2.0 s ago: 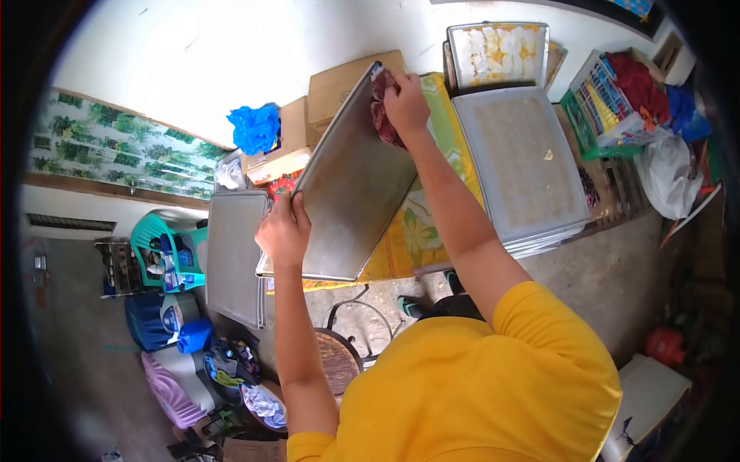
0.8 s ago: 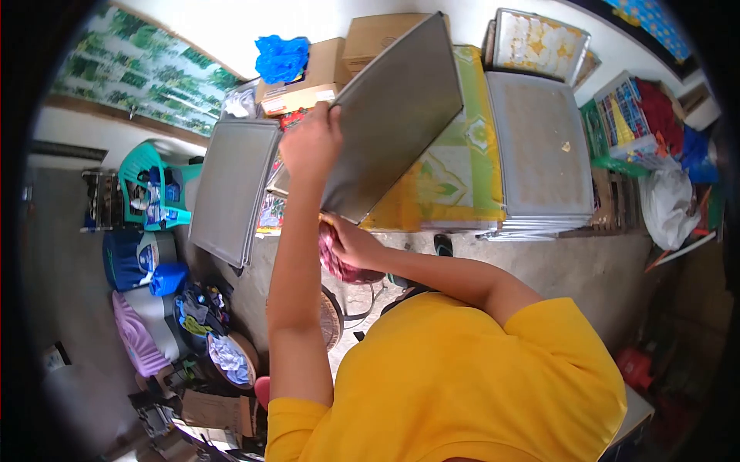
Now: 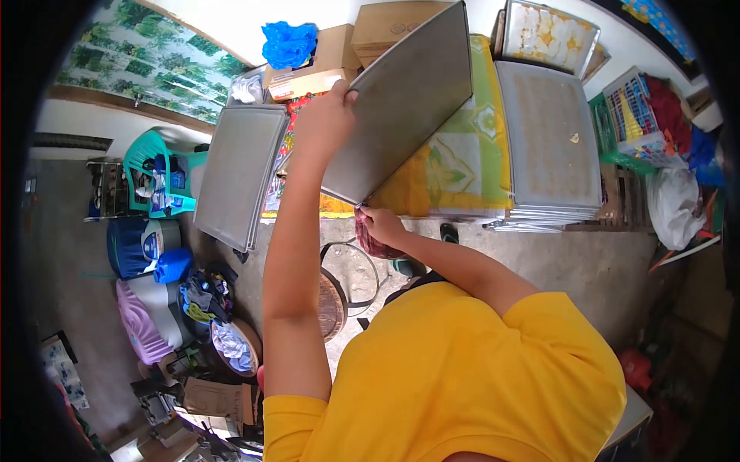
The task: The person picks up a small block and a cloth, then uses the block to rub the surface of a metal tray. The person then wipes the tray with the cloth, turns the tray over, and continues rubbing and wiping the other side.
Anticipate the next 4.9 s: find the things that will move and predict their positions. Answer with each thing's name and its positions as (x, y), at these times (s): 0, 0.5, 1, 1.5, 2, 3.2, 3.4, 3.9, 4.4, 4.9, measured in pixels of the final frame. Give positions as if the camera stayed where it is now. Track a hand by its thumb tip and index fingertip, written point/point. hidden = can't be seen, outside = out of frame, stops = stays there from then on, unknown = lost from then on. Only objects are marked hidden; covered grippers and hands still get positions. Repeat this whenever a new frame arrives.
shiny metal baking tray: (395, 106) (391, 104) (393, 99) (392, 94) (400, 86) (313, 132) (309, 133) (310, 101) (303, 107) (340, 137)
dark red patterned cloth: (370, 237) (330, 176) (351, 104) (417, 77) (453, 81) (376, 259) (406, 142) (379, 180) (405, 151) (442, 93)
left hand: (352, 92)/(341, 96) (325, 67)/(352, 91) (315, 78)/(341, 91) (353, 98)/(335, 99) (346, 88)/(333, 100) (238, 161)/(238, 172) (234, 173)/(236, 184) (221, 149)/(224, 159) (214, 155)/(218, 166) (248, 169)/(245, 182)
right hand: (363, 217)/(359, 210) (339, 197)/(313, 189) (351, 125)/(336, 119) (423, 61)/(416, 44) (470, 55)/(469, 43) (354, 240)/(348, 236) (415, 118)/(413, 110) (387, 155)/(381, 156) (417, 124)/(406, 126) (452, 74)/(451, 69)

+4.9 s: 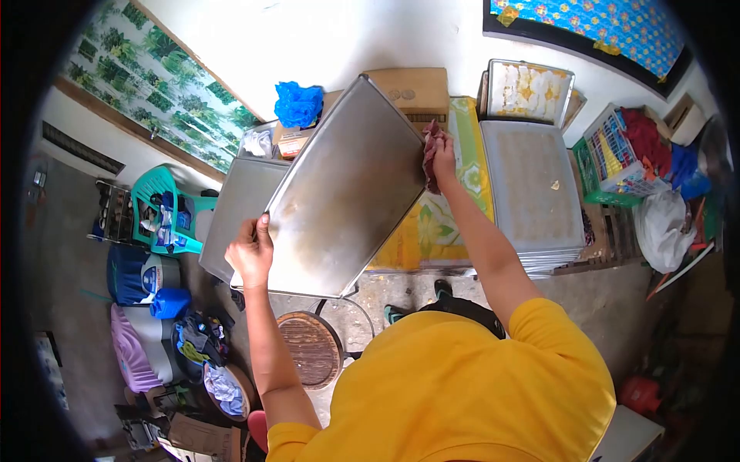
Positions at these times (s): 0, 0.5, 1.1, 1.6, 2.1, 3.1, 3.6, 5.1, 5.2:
shiny metal baking tray: (343, 194) (361, 191) (352, 185) (366, 184) (364, 200) (322, 202) (261, 237) (244, 220) (244, 220)
dark red patterned cloth: (431, 156) (415, 104) (362, 162) (285, 204) (323, 268) (402, 213) (328, 237) (371, 155) (371, 165)
left hand: (266, 214)/(262, 226) (314, 189)/(305, 203) (322, 164)/(297, 143) (360, 155)/(354, 158) (361, 165)/(362, 167) (285, 231)/(281, 223) (257, 273)/(254, 263) (314, 241)/(315, 240) (326, 234)/(329, 235)
right hand: (439, 137)/(439, 133) (415, 101)/(419, 84) (317, 188)/(306, 167) (281, 239)/(262, 225) (315, 288)/(309, 279) (381, 194)/(371, 185) (294, 220)/(288, 208) (362, 143)/(386, 136) (359, 157)/(383, 143)

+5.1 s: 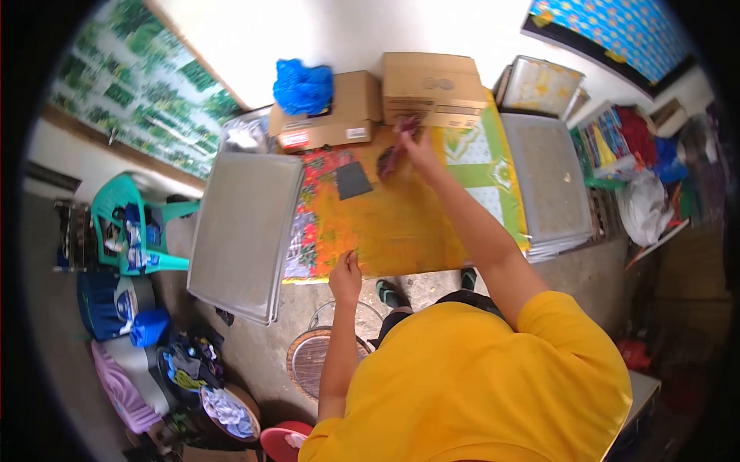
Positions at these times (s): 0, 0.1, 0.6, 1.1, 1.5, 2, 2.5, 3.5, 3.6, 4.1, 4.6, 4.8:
stained metal baking tray: (547, 177) (547, 177) (547, 177) (549, 178) (553, 180) (546, 170) (489, 208) (399, 256) (400, 255) (421, 228) stops
small flat black scraper block: (353, 180) (353, 180) (353, 180) (353, 180) (353, 180) (353, 180) (353, 180) (347, 178) (347, 177) (454, 161) (453, 159) (440, 170)
left hand: (354, 254)/(351, 252) (370, 245)/(367, 245) (529, 188)/(530, 187) (551, 195)/(528, 194) (552, 200)/(527, 194) (535, 188)/(513, 186) (400, 257)/(393, 253) (355, 321)/(364, 313) (355, 319)/(364, 312) (384, 296)/(395, 286) (380, 278)/(348, 270) (376, 274)/(345, 262)
right hand: (402, 136)/(421, 128) (400, 152)/(420, 136) (522, 173)/(525, 159) (574, 180)/(584, 179) (586, 174)/(586, 182) (594, 157)/(589, 163) (506, 144)/(502, 144) (344, 189)/(367, 163) (346, 185)/(363, 160) (458, 156)/(459, 144) (449, 171)/(462, 153) (442, 175)/(455, 157)

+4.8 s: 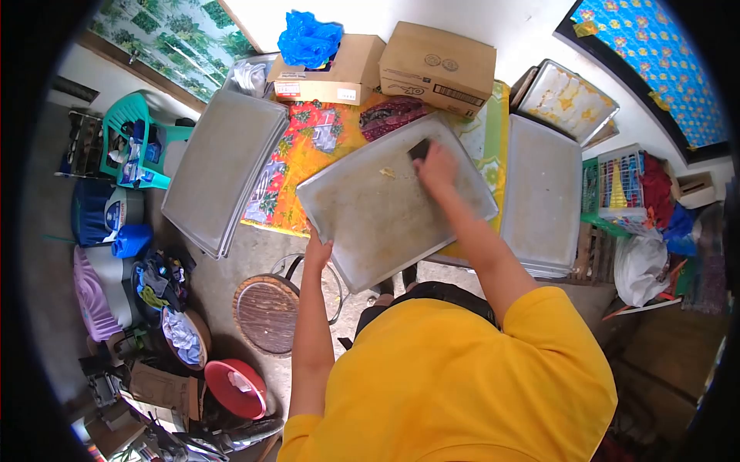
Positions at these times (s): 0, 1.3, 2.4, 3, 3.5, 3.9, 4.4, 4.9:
small flat black scraper block: (421, 151) (406, 177) (405, 221) (457, 199) (489, 186) (485, 176) (461, 157) (403, 163)
right hand: (421, 158)/(440, 142) (400, 190)/(412, 177) (413, 228)/(431, 208) (440, 211)/(461, 197) (473, 192)/(495, 185) (470, 186)/(494, 177) (453, 167)/(472, 158) (407, 173)/(421, 155)

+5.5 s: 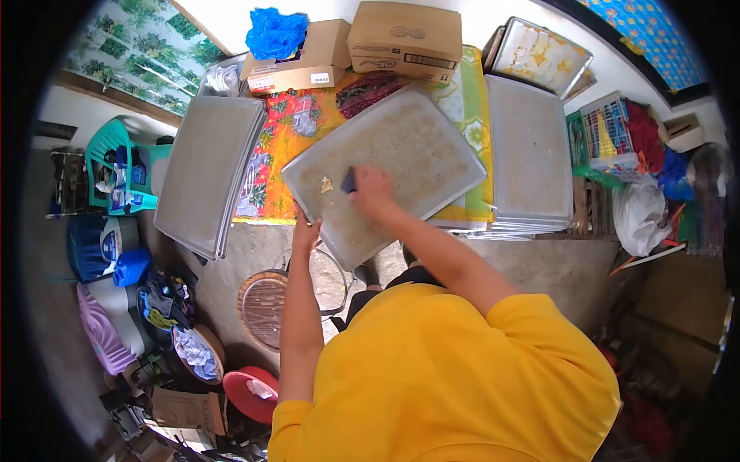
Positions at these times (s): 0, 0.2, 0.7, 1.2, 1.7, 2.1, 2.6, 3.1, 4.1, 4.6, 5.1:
small flat black scraper block: (350, 181) (455, 141) (487, 152) (476, 156) (488, 156) (479, 162) (433, 179) (393, 203) (447, 114) (453, 107) (392, 127)
left hand: (320, 218)/(292, 201) (326, 233)/(298, 213) (330, 242)/(306, 221) (323, 241)/(308, 224) (334, 244)/(314, 227) (334, 244)/(312, 226) (334, 244)/(313, 226) (339, 245)/(328, 231) (338, 248)/(315, 230) stops
right hand: (362, 188)/(370, 165) (442, 154)/(465, 139) (475, 161)/(498, 147) (470, 167)/(494, 151) (471, 162)/(499, 149) (459, 173)/(485, 156) (427, 193)/(448, 172) (400, 212)/(416, 185) (444, 128)/(463, 109) (454, 124)/(470, 103) (398, 136)/(412, 114)

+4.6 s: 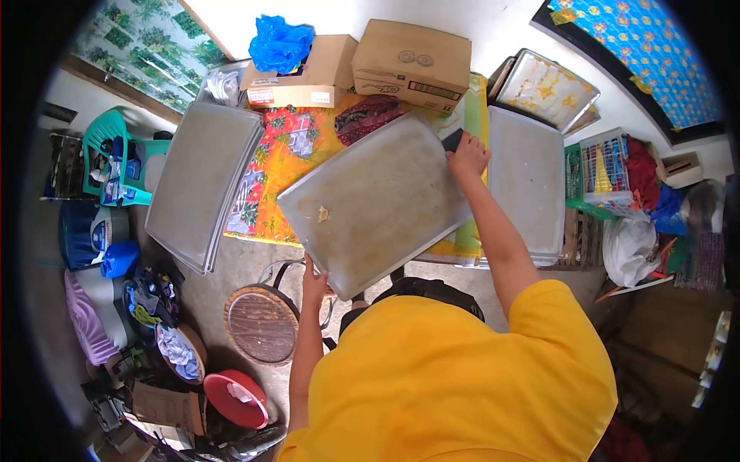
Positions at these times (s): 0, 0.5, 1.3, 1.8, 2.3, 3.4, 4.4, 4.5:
small flat black scraper block: (453, 141) (389, 157) (430, 117) (413, 112) hidden (333, 167) (300, 218) (302, 201)
left hand: (326, 274)/(305, 252) (325, 272)/(305, 252) (325, 273)/(305, 252) (325, 273)/(306, 253) (325, 273)/(306, 252) (325, 272)/(309, 252) (332, 283)/(333, 275) (330, 282)/(331, 274)
right hand: (452, 158)/(470, 138) (394, 167)/(411, 146) (422, 127)/(446, 112) (415, 121)/(424, 107) (406, 119)/(409, 110) (337, 179)/(346, 154) (308, 220)/(294, 198) (308, 207)/(298, 184)

